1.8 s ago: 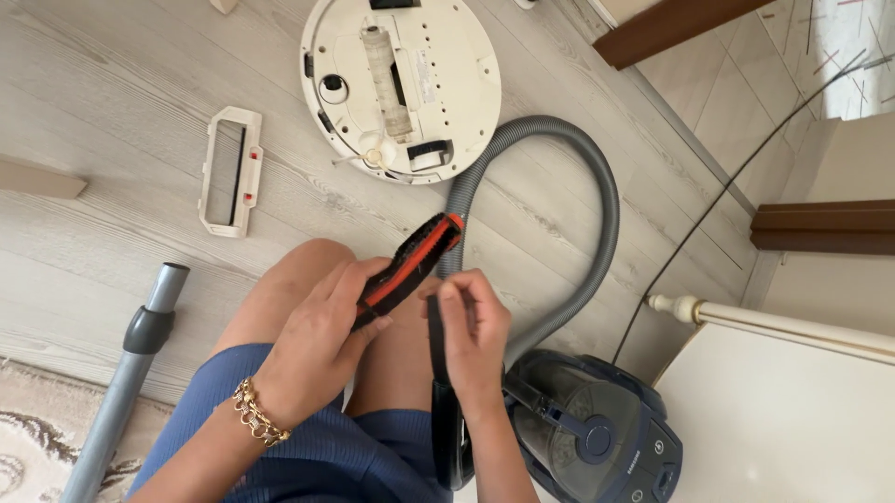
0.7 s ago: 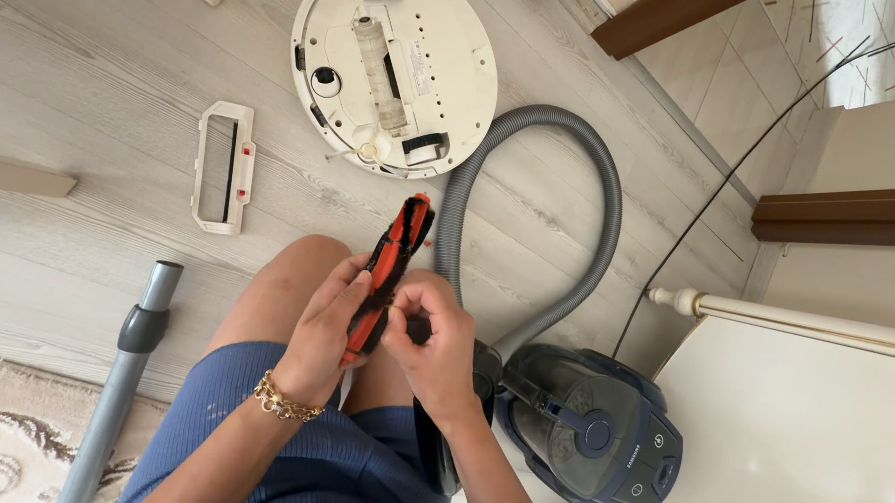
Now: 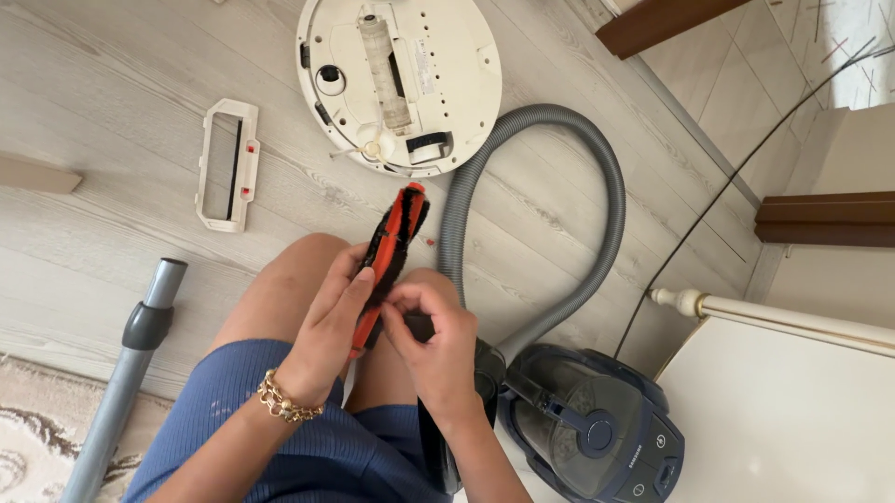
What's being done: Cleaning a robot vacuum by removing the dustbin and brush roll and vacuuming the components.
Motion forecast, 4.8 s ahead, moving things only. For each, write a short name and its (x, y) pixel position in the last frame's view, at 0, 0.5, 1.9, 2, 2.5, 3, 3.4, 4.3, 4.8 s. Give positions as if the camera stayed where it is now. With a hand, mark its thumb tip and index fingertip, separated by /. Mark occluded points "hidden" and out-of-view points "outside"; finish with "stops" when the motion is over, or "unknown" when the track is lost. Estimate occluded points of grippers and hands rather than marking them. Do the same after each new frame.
orange and black brush roll: (386, 268) (393, 277) (375, 253) (383, 255) (396, 274) (402, 289) (402, 293) (387, 274) (385, 282)
left hand: (364, 273)/(383, 252) (369, 280)/(390, 265) (359, 258)/(375, 238) (361, 258)/(381, 238) (370, 273)/(393, 254) (381, 275)/(405, 272) (385, 278)/(412, 279) (370, 262)/(391, 266) (371, 278)/(386, 273)
right hand: (387, 308)/(391, 300) (393, 316)/(396, 320) (399, 330)/(397, 331) (411, 310)/(409, 306) (395, 308)/(399, 299) (398, 318)/(403, 320) (404, 320)/(404, 324) (390, 317)/(398, 295) (381, 319)/(386, 315)

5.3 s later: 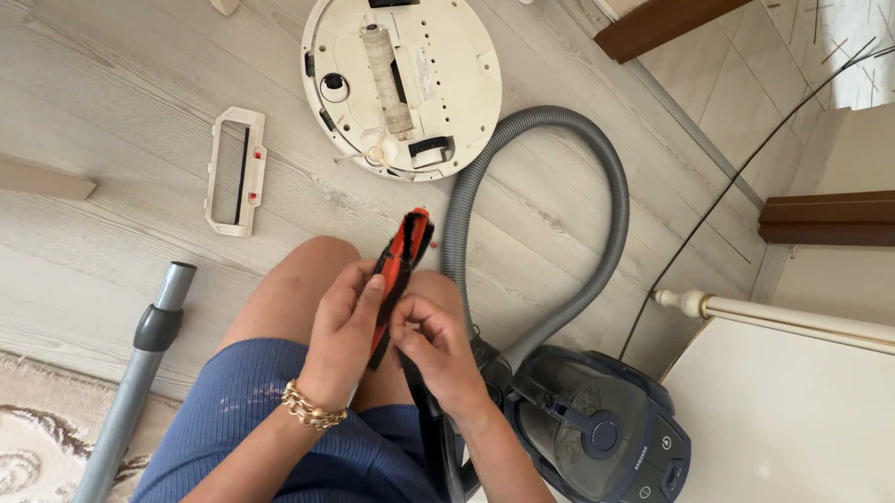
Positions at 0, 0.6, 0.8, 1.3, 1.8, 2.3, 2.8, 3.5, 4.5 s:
orange and black brush roll: (394, 286) (374, 268) (376, 273) (390, 275) (416, 277) (422, 269) (406, 268) (392, 253) (407, 286)
left hand: (371, 274)/(384, 268) (353, 257)/(385, 265) (358, 263)/(385, 262) (391, 289)/(405, 291) (397, 277)/(421, 280) (391, 274)/(402, 245) (393, 270)/(397, 253) (363, 246)/(407, 252) (398, 280)/(408, 309)
right hand: (391, 336)/(391, 338) (431, 304)/(428, 310) (405, 313)/(408, 299) (401, 312)/(394, 312) (428, 320)/(415, 322) (429, 317)/(417, 322) (412, 322)/(404, 335) (423, 317)/(418, 309) (408, 308)/(405, 327)

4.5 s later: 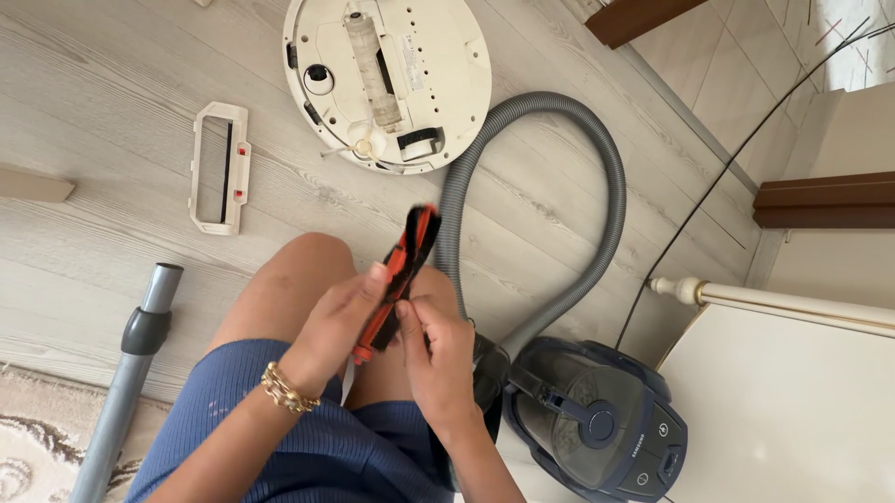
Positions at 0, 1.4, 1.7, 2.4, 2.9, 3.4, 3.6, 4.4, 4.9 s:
orange and black brush roll: (396, 282) (384, 305) (376, 307) (379, 316) (386, 310) (371, 258) (398, 262) (403, 283) (364, 240)
black vacuum nozzle handle with gray hose: (441, 419) (450, 399) (456, 401) (447, 400) (448, 402) (444, 411) (447, 407) (449, 407) (439, 410)
left hand: (386, 277)/(399, 306) (373, 305)/(387, 322) (362, 302)/(382, 308) (356, 290)/(397, 332) (359, 287)/(384, 318) (361, 272)/(370, 259) (384, 290)/(393, 266) (395, 285)/(402, 256) (363, 248)/(367, 221)
right hand: (397, 305)/(395, 324) (464, 298)/(443, 326) (473, 291)/(456, 315) (433, 287)/(408, 283) (441, 295)/(428, 325) (391, 321)/(400, 314) (391, 308)/(401, 319) (410, 316)/(410, 335) (417, 302)/(412, 330)

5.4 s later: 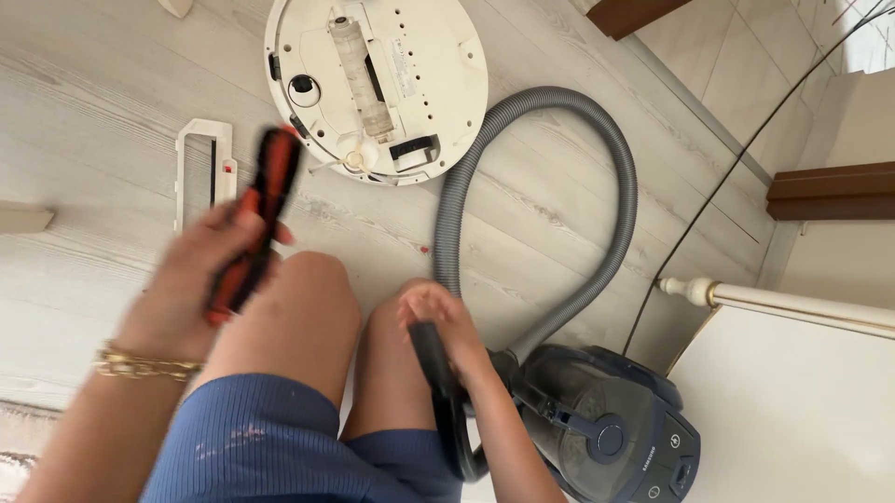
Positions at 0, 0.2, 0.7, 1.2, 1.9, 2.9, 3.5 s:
orange and black brush roll: (255, 224) (324, 237) (356, 222) (365, 230) (368, 237) (344, 75) (385, 67)
black vacuum nozzle handle with gray hose: (447, 394) (428, 349) stops
small red brush end cap: (424, 249) (427, 250) (414, 226) (413, 202) (412, 201) hidden hidden
left hand: (248, 220)/(267, 206) (326, 246)/(338, 224) (351, 251)/(353, 223) (348, 251)/(356, 220) (369, 258)/(362, 239) (347, 54)/outside (400, 95)/(429, 95)
right hand: (411, 300)/(406, 299) (423, 260)/(426, 251) (418, 239)/(417, 231) (422, 213)/(419, 202) (420, 215)/(416, 206) (399, 216)/(383, 209) (396, 218)/(382, 215)

